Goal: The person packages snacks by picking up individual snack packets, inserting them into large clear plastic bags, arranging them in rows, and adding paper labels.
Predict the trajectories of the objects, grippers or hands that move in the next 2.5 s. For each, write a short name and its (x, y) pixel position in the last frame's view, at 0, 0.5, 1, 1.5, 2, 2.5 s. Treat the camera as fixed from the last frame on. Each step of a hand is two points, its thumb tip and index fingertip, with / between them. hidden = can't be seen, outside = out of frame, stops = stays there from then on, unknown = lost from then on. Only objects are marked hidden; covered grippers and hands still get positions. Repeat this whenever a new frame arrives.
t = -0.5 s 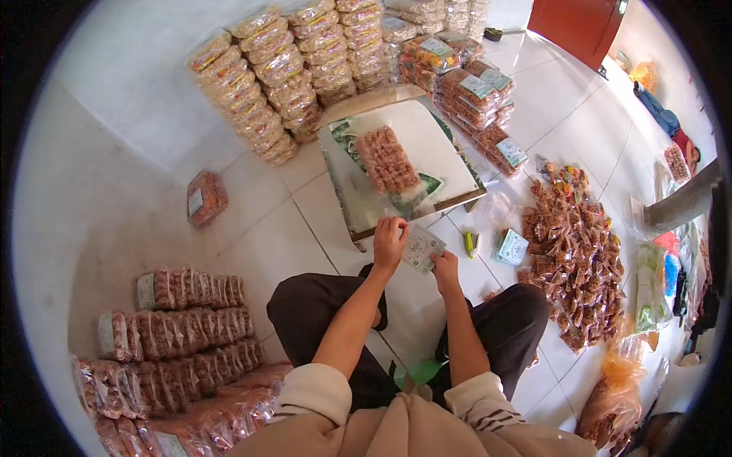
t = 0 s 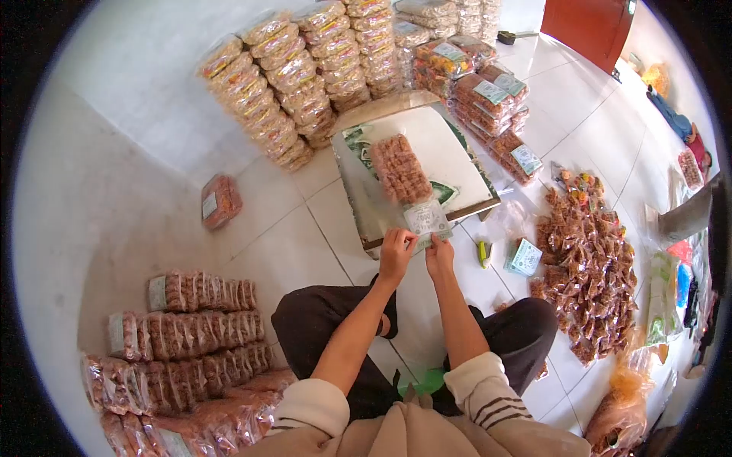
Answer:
printed paper label: (427, 223) (418, 208) (413, 203) (414, 197) (416, 197) (412, 187)
left hand: (417, 239)/(411, 238) (393, 192)/(390, 181) (411, 194)/(415, 174) (409, 193)/(413, 174) (412, 197)/(417, 177) (397, 172)/(395, 153)
right hand: (434, 233)/(435, 226) (423, 215)/(422, 209) (424, 209)/(429, 193) (421, 205)/(422, 183) (420, 209)/(415, 212) (422, 227)/(424, 206)

